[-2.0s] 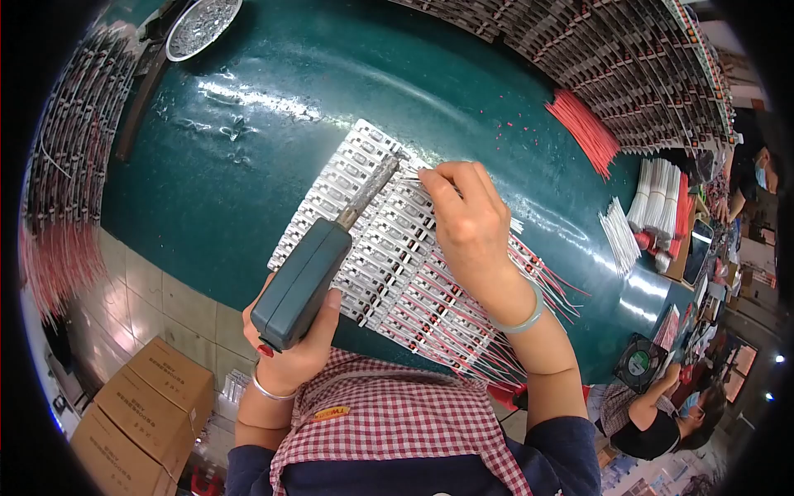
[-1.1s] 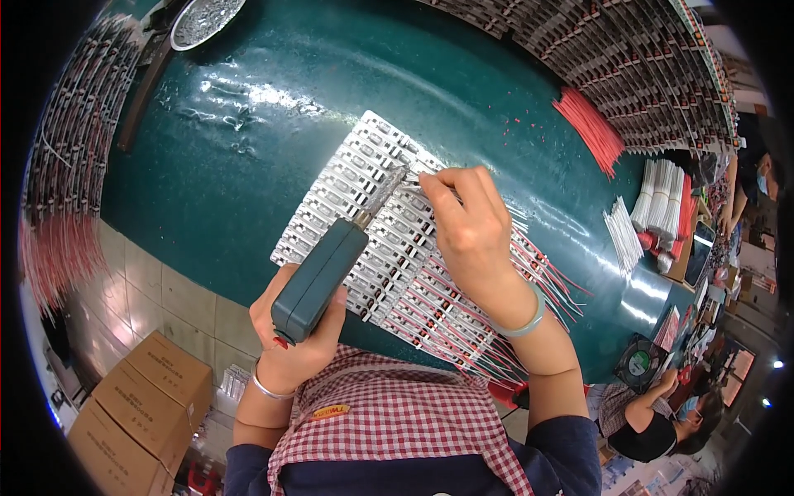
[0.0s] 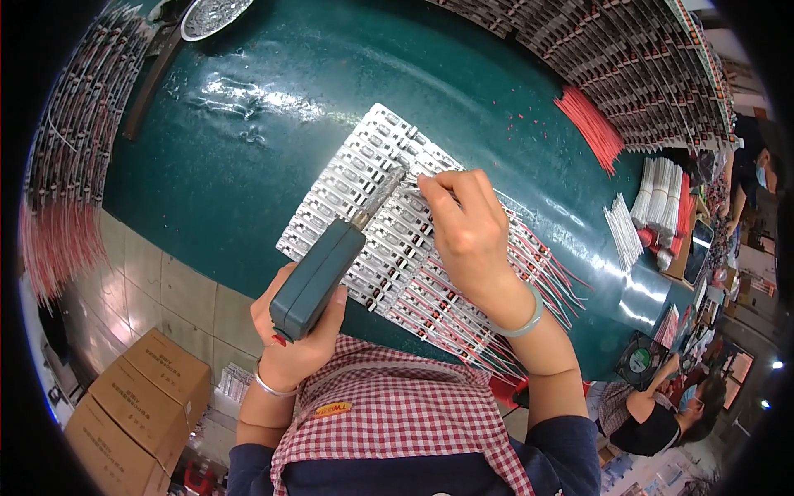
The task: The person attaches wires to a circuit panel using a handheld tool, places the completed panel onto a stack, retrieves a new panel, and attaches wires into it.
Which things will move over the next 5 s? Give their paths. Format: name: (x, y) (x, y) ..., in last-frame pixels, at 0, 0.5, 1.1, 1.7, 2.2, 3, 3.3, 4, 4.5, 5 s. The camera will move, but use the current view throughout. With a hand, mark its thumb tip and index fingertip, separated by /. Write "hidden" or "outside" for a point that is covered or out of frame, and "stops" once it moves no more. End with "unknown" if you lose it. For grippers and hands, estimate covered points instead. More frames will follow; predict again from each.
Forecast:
dark green soldering gun: (329, 258) (312, 265) (315, 271) (311, 276) (304, 282) (299, 288) (298, 290) (310, 290) (294, 293) (298, 300)
bunch of white wires: (413, 180) (412, 180) (405, 191) (404, 190) (398, 199) (396, 199) (397, 206) (391, 210) (391, 212) (384, 216)
left hand: (339, 292)/(329, 272) (327, 298)/(318, 280) (326, 303)/(314, 282) (325, 307)/(314, 291) (318, 315)/(308, 295) (315, 318)/(303, 304) (313, 320)/(302, 303) (317, 319)/(306, 304) (308, 323)/(296, 306) (308, 329)/(297, 311)
right hand: (436, 206)/(427, 180) (436, 206)/(427, 180) (430, 215)/(421, 190) (429, 215)/(420, 189) (424, 226)/(414, 200) (420, 226)/(410, 200) (421, 225)/(413, 201) (414, 234)/(406, 211) (414, 234)/(406, 210) (410, 241)/(400, 217)

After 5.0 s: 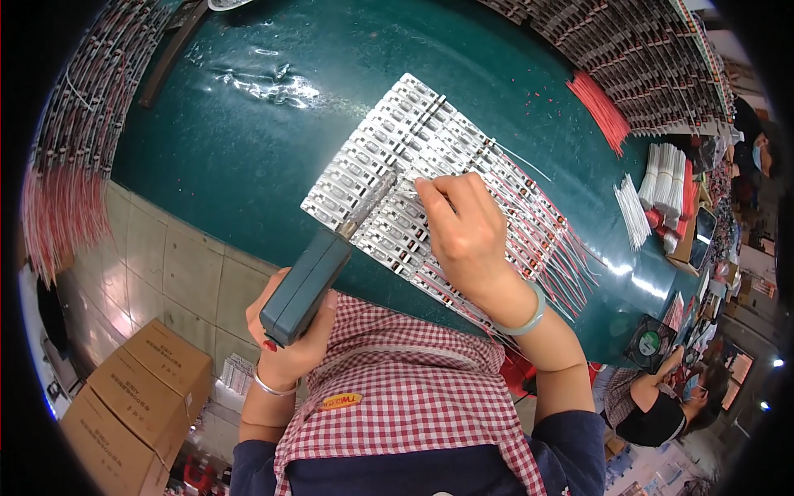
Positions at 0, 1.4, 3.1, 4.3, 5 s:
dark green soldering gun: (319, 267) (315, 276) (317, 285) (284, 267) (273, 283)
few white wires: hidden hidden hidden (622, 195) (581, 176)
left hand: (328, 297)/(317, 277) (325, 304)/(315, 284) (325, 313)/(316, 298) (304, 295)/(293, 269) (310, 313)/(288, 282)

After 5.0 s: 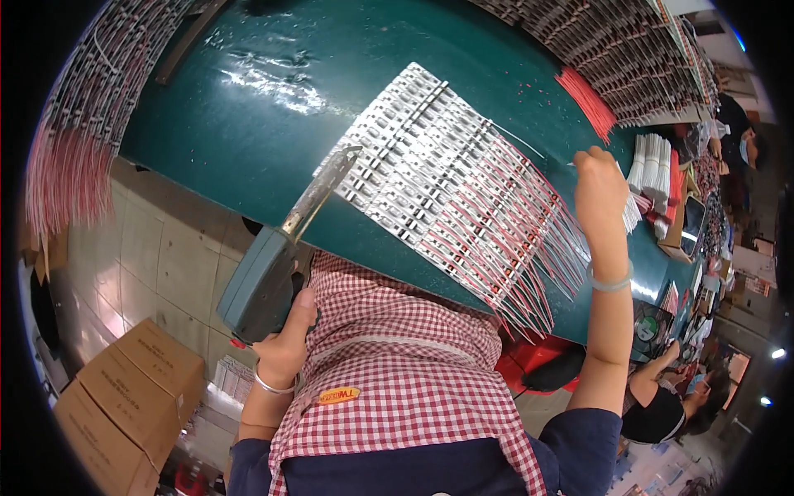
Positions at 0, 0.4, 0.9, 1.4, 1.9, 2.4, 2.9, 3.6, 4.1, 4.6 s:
dark green soldering gun: (270, 260) (294, 268) (316, 267) (306, 273) (302, 279) (313, 279) (301, 283) (309, 286) (292, 296) (309, 287)
few white wires: (572, 162) (404, 186) (394, 186) (396, 186) (390, 195) (387, 194) (389, 193) (381, 204) stops
left hand: (308, 292)/(286, 260) (314, 298)/(301, 274) (327, 297)/(318, 281) (319, 303)/(312, 288) (317, 306)/(308, 290) (320, 307)/(311, 292) (314, 312)/(305, 297) (316, 312)/(308, 299) (309, 319)/(302, 306) (315, 313)/(308, 300)
right hand: (579, 172)/(576, 167) (431, 203)/(418, 188) (419, 205)/(407, 187) (413, 210)/(408, 187) (411, 217)/(403, 195) (408, 218)/(398, 195) (405, 217)/(399, 195) (401, 228)/(392, 204) stops

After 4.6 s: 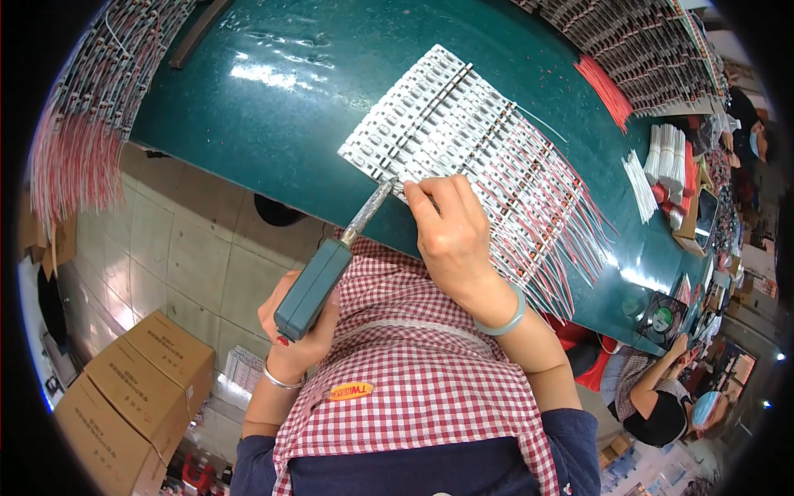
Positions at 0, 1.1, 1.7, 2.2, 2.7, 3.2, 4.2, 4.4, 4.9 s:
dark green soldering gun: (325, 270) (278, 244) (284, 236) (281, 257) (312, 277) (321, 275) (86, 105) (188, 16) (196, 96)
single white wire: hidden (614, 181) (626, 184) (539, 180) (395, 189) (397, 189) (424, 242) (429, 252) hidden
left hand: (331, 297)/(324, 284) (311, 275)/(293, 244) (317, 268)/(300, 238) (315, 288)/(298, 256) (329, 304)/(319, 289) (331, 303)/(323, 291) (157, 77)/(139, 64) (212, 39)/(202, 31) (239, 131)/(221, 109)
right hand: (419, 206)/(414, 184) (627, 191)/(627, 185) (629, 189)/(630, 184) (549, 193)/(554, 182) (406, 200)/(408, 199) (406, 200)/(410, 204) (562, 133)/(567, 130) (595, 103)/(601, 96) (584, 84)/(587, 78)

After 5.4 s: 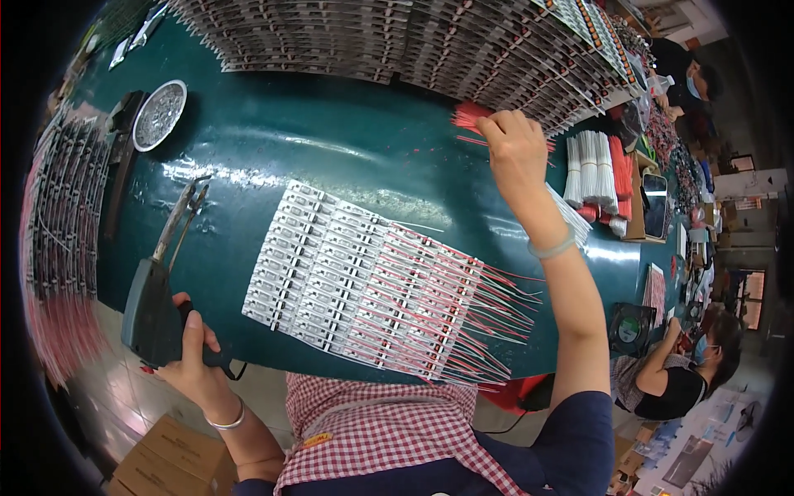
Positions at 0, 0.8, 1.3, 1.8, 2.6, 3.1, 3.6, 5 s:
dark green soldering gun: (151, 295) (230, 289) (283, 273) (290, 271) (273, 285) (281, 285) (277, 290) (282, 298)
bunch of red wires: (471, 123) (357, 201) (349, 207) (345, 209) (344, 214) (341, 220) (340, 219) (334, 230)
left hand: (189, 312)/(177, 299) (264, 320)/(245, 294) (301, 309)/(291, 302) (301, 304)/(292, 293) (294, 318)/(283, 310) (294, 316)/(283, 304) (293, 319)/(280, 306) (292, 329)/(282, 318)
right hand: (488, 133)/(484, 126) (381, 211)/(368, 201) (373, 222)/(357, 201) (369, 222)/(356, 201) (365, 228)/(357, 207) (362, 233)/(353, 215) (360, 233)/(353, 215) (355, 242)/(344, 224)

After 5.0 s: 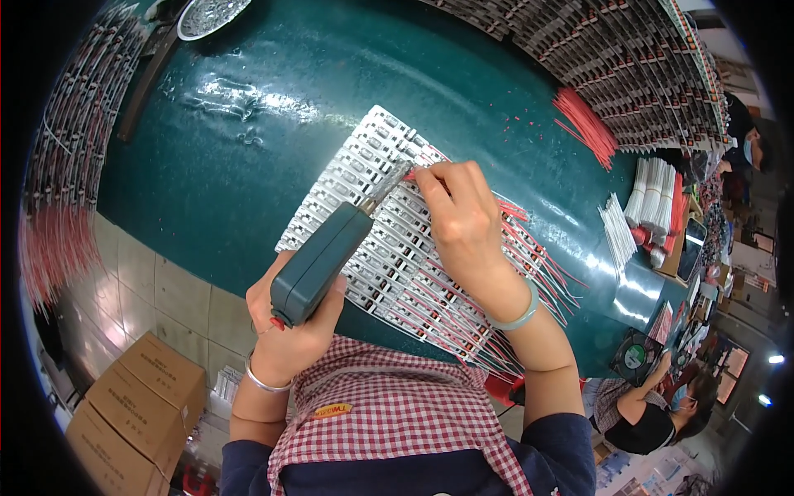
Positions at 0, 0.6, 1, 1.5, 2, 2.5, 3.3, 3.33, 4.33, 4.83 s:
dark green soldering gun: (334, 242) (309, 256) (319, 257) (310, 260) (305, 267) (314, 268) (299, 279) (300, 279) (295, 281) (292, 287)
bunch of red wires: (411, 176) (406, 186) (406, 186) (404, 186) (401, 196) (397, 194) (389, 207) (389, 207) (389, 205) (381, 218)
left hand: (337, 281)/(329, 266) (326, 294)/(316, 279) (327, 291)/(320, 275) (324, 297)/(316, 282) (320, 303)/(309, 286) (324, 301)/(314, 287) (314, 314)/(304, 297) (314, 314)/(304, 297) (312, 318)/(301, 301) (307, 321)/(296, 305)
right hand: (430, 196)/(425, 173) (431, 206)/(428, 185) (435, 206)/(420, 183) (425, 207)/(422, 185) (425, 215)/(417, 195) (421, 213)/(414, 193) (414, 228)/(408, 208) (413, 228)/(407, 207) (414, 223)/(405, 206) (408, 235)/(396, 220)

